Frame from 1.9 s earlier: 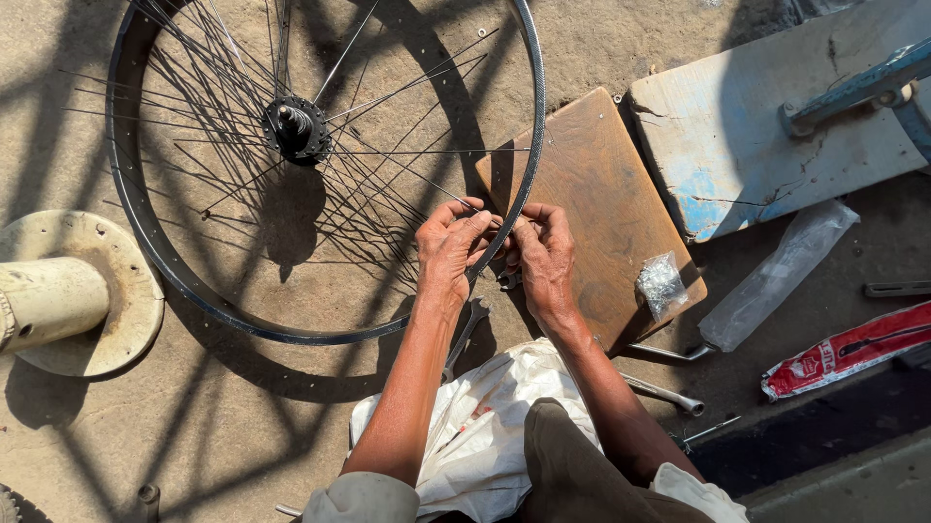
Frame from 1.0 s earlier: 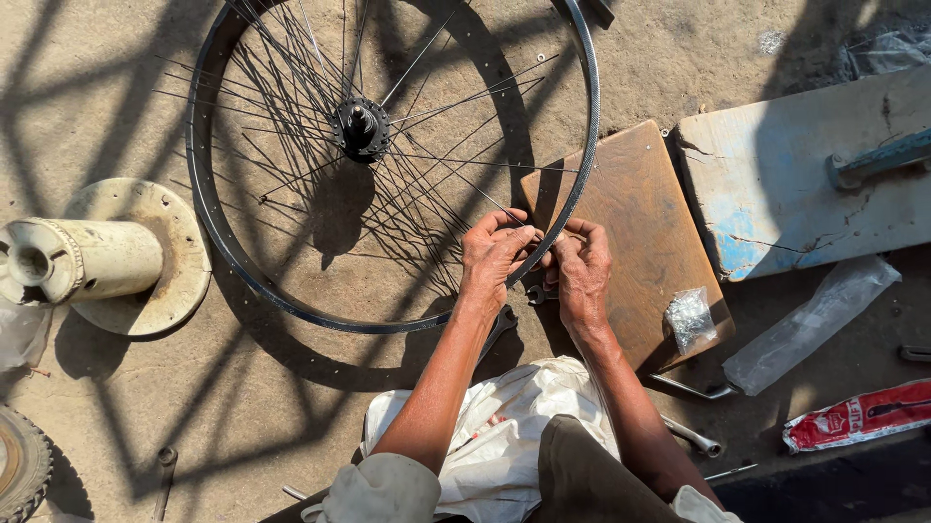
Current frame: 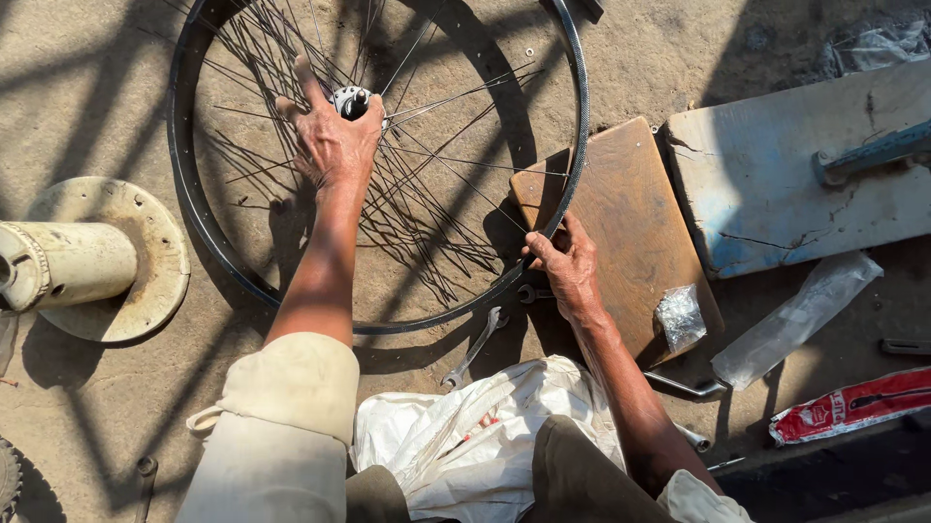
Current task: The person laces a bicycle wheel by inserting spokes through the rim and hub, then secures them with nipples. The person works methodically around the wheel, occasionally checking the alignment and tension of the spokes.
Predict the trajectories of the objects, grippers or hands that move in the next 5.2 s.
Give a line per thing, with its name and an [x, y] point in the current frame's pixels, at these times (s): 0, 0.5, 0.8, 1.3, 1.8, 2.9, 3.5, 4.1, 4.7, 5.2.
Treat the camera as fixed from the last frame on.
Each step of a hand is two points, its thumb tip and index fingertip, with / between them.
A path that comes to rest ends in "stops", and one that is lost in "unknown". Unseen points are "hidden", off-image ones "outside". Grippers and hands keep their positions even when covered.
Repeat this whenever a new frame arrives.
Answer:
partly laced black bicycle wheel: [375, 119] [386, 122] [378, 116] [380, 117] [391, 125] [397, 129] [399, 128] [401, 124] [397, 125] [394, 125]
left hand: [375, 102]/[292, 63] [373, 107]/[349, 110] [370, 95]/[340, 111] [384, 77]/[362, 98] [399, 83]/[361, 92] [386, 205]/[391, 211] [312, 69]/[346, 29] [251, 78]/[254, 60] [454, 211]/[466, 208] [456, 192]/[447, 178]
right hand: [532, 236]/[545, 208] [566, 196]/[567, 192] [575, 201]/[574, 207] [541, 228]/[557, 220] [543, 242]/[571, 220] [497, 266]/[502, 241] [499, 272]/[496, 243] [506, 262]/[507, 247] [472, 277]/[480, 269] [475, 283]/[481, 272]

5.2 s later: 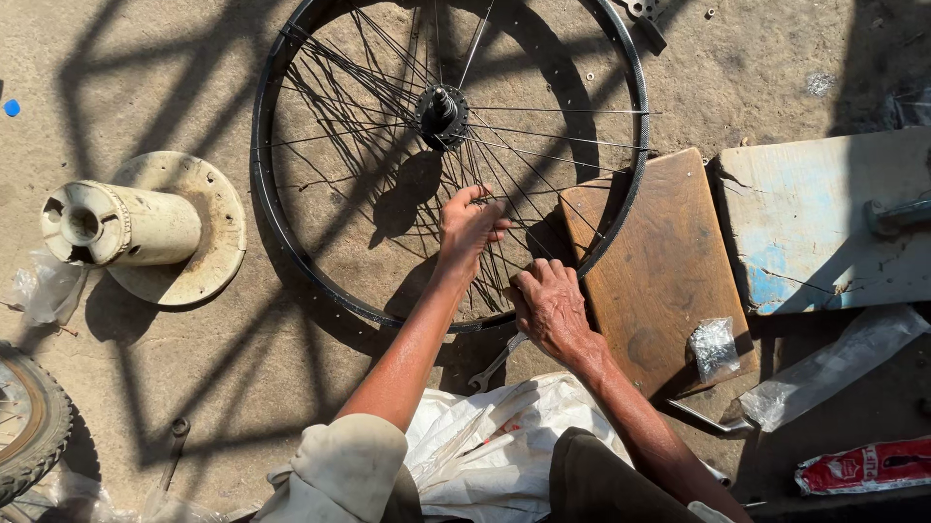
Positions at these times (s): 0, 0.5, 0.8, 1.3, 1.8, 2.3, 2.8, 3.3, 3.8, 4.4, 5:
small clear bag of spoke nipples: [713, 347] [713, 347] [713, 347] [713, 347] [713, 347] [713, 347] [713, 347] [713, 347] [714, 361] [700, 332] [700, 317]
left hand: [500, 203]/[492, 189] [489, 207]/[495, 199] [494, 228]/[484, 214] [511, 299]/[509, 283] [537, 268]/[544, 283] [537, 276]/[535, 279] stops
right hand: [509, 293]/[515, 283] [540, 257]/[539, 218] [526, 269]/[519, 243] [535, 282]/[528, 257] [626, 260]/[630, 244] [597, 255]/[605, 244] [617, 203]/[639, 174] [619, 204]/[632, 179] [729, 339]/[733, 327] [699, 342]/[716, 331] [694, 314]/[700, 300]

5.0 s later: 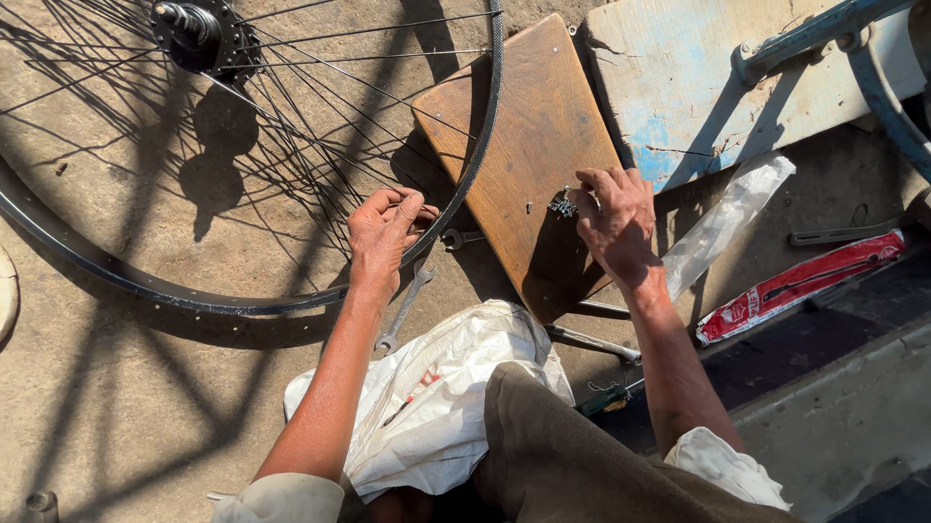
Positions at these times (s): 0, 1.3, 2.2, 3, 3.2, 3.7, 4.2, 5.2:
partly laced black bicycle wheel: [223, 44] [231, 46] [251, 52] [218, 44] [208, 42] [212, 40] [227, 45] [230, 43]
small clear bag of spoke nipples: [580, 202] [597, 220] stops
small silver spoke nipple: [528, 208] [494, 257] [495, 248] [438, 214] [431, 212] [427, 215] hidden hidden
left hand: [420, 197]/[419, 198] [425, 189]/[426, 194] [443, 191]/[443, 198] [403, 189]/[404, 191] [393, 188]/[392, 190] [394, 190]/[394, 193] [425, 186]/[425, 190] [431, 184]/[433, 193]
right hand: [581, 197]/[584, 181] [504, 253]/[494, 240] [502, 244]/[497, 237] [442, 209]/[439, 204] [433, 205]/[433, 202] [428, 206]/[427, 205] [451, 206]/[450, 211] [459, 206]/[458, 210]

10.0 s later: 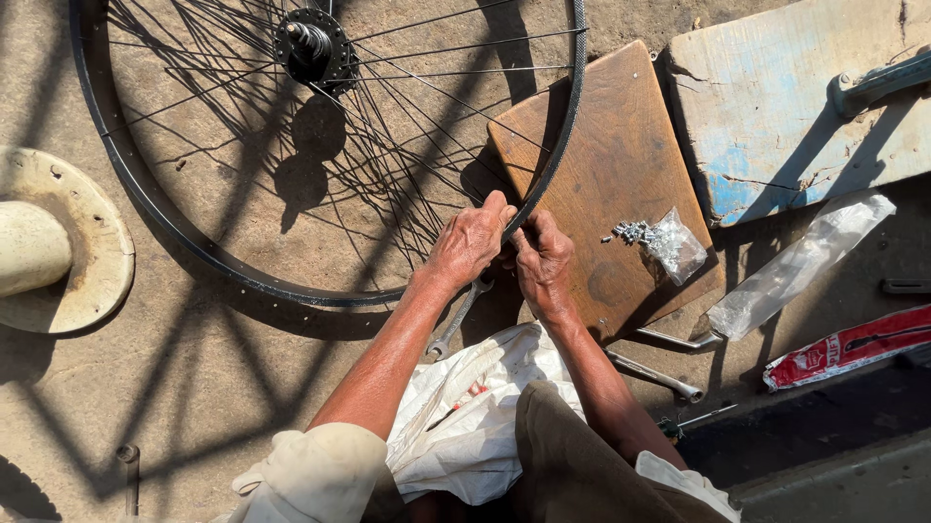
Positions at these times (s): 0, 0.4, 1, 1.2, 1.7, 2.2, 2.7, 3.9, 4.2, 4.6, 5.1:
partly laced black bicycle wheel: [326, 61] [326, 56] [327, 58] [327, 58] [327, 58] [328, 55] [328, 55] [300, 57] stops
left hand: [511, 210]/[493, 217] [513, 209]/[495, 212] [509, 208]/[495, 214] [504, 213]/[493, 218] [517, 205]/[499, 207] [509, 209]/[491, 214] [500, 213]/[494, 215] [399, 178]/[385, 185] [376, 177]/[376, 191] [419, 168]/[423, 182] outside
right hand: [509, 227]/[512, 223] [511, 229]/[518, 224] [511, 230]/[515, 219] [510, 230]/[516, 222] [512, 229]/[519, 221] [508, 227]/[516, 218] [507, 232]/[514, 226] [611, 247]/[612, 239] [618, 248]/[622, 243] [647, 295]/[650, 289] [791, 153]/[767, 127]

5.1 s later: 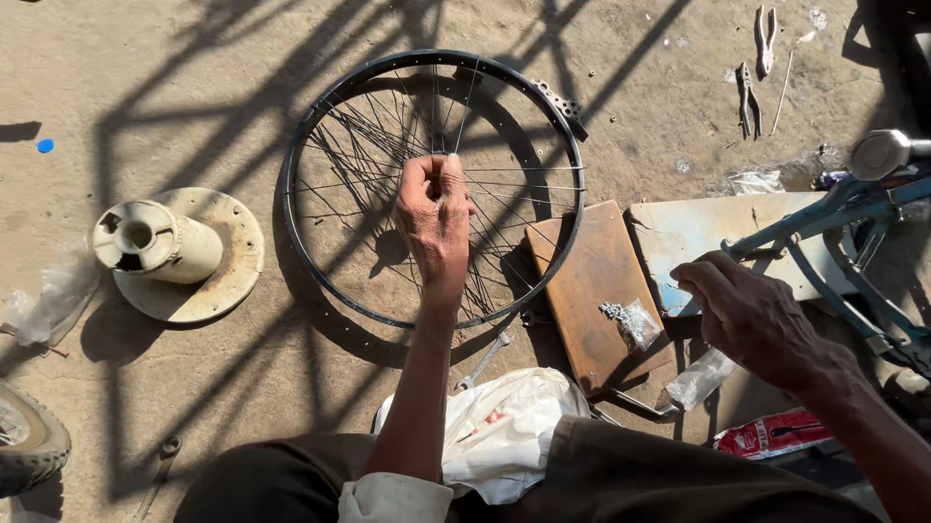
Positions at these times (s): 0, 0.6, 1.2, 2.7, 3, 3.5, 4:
small silver spoke nipple: hidden hidden hidden [525, 378] [524, 381] [514, 351] [521, 333]
left hand: [450, 152]/[451, 165] [422, 264]/[415, 261] [476, 267]/[466, 255] [499, 294]/[494, 295] [493, 295]/[488, 295] [493, 298]/[492, 297] [511, 302]/[510, 308]
right hand: [692, 288]/[677, 271] [567, 256]/[565, 248] [571, 247]/[570, 237] [531, 378]/[528, 370] [528, 383]/[525, 374] [521, 350]/[522, 344] [529, 334]/[530, 326]

